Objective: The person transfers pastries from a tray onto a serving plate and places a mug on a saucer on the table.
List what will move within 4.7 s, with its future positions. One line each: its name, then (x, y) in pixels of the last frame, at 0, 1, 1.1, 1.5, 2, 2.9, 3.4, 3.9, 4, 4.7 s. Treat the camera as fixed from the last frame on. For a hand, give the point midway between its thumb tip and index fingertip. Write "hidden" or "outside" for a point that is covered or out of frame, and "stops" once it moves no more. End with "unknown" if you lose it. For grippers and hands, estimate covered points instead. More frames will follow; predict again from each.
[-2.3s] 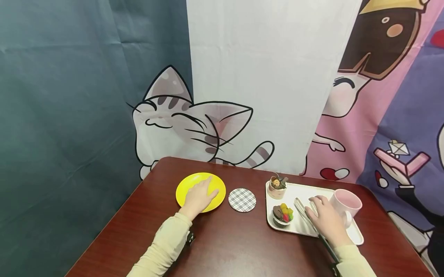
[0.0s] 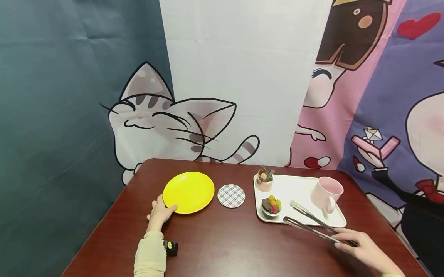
metal tongs: (318, 226) (291, 219) (289, 220) (287, 218) (283, 211) (256, 198) (233, 196) (216, 193) (211, 192) (198, 192)
fruit-topped tart: (271, 206) (271, 206) (268, 207) (266, 205) (265, 197) (240, 183) (219, 182) (202, 181) (197, 181) (184, 184)
right hand: (334, 244) (302, 232) (300, 231) (298, 230) (295, 225) (263, 211) (240, 208) (222, 203) (218, 202) (204, 202)

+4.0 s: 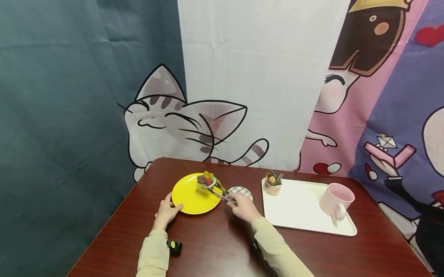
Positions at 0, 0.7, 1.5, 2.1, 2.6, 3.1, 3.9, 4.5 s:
metal tongs: (220, 192) (206, 192) (211, 196) (226, 199) (254, 198) (293, 199) (291, 203) (288, 198)
fruit-topped tart: (206, 181) (193, 183) stops
right hand: (226, 203) (212, 202) (218, 199) (235, 204) (264, 203) (300, 206) (299, 209) (296, 203)

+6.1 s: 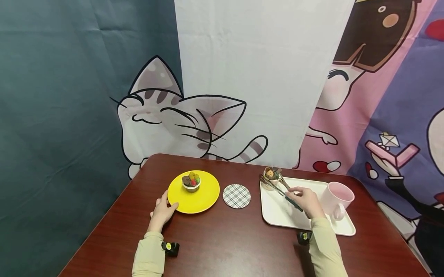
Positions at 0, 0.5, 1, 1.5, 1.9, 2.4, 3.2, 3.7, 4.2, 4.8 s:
metal tongs: (284, 191) (281, 191) (281, 191) (282, 192) (283, 191) (269, 189) (236, 194) (223, 198) (218, 198) (218, 199)
chocolate-topped round cake: (272, 177) (271, 177) (272, 178) (272, 178) (272, 176) (257, 175) (222, 179) (210, 187) (205, 188) (203, 188)
right hand: (287, 194) (285, 201) (286, 199) (287, 200) (287, 198) (275, 197) (241, 199) (228, 206) stops

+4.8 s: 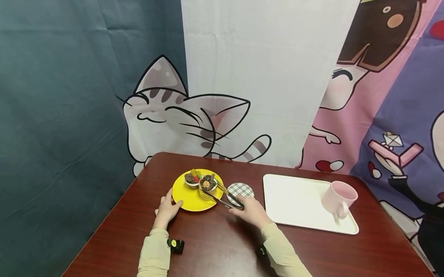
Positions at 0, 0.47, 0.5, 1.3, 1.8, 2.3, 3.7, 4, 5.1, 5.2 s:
metal tongs: (223, 197) (235, 200) (236, 200) (273, 193) (293, 196) (295, 204) (302, 212) stops
right hand: (231, 206) (242, 210) (243, 210) (278, 205) (299, 208) (301, 213) (342, 219) (347, 215) (339, 214) (340, 213)

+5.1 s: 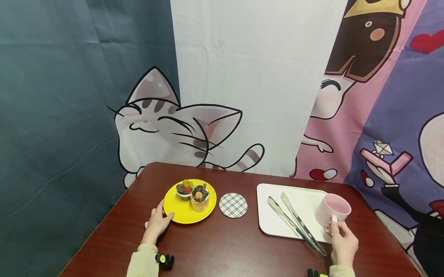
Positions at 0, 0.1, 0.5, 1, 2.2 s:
pink mug: (333, 211) (333, 211) (324, 201) (298, 195) (239, 193)
right hand: (332, 223) (333, 222) (325, 212) (301, 207) (246, 203)

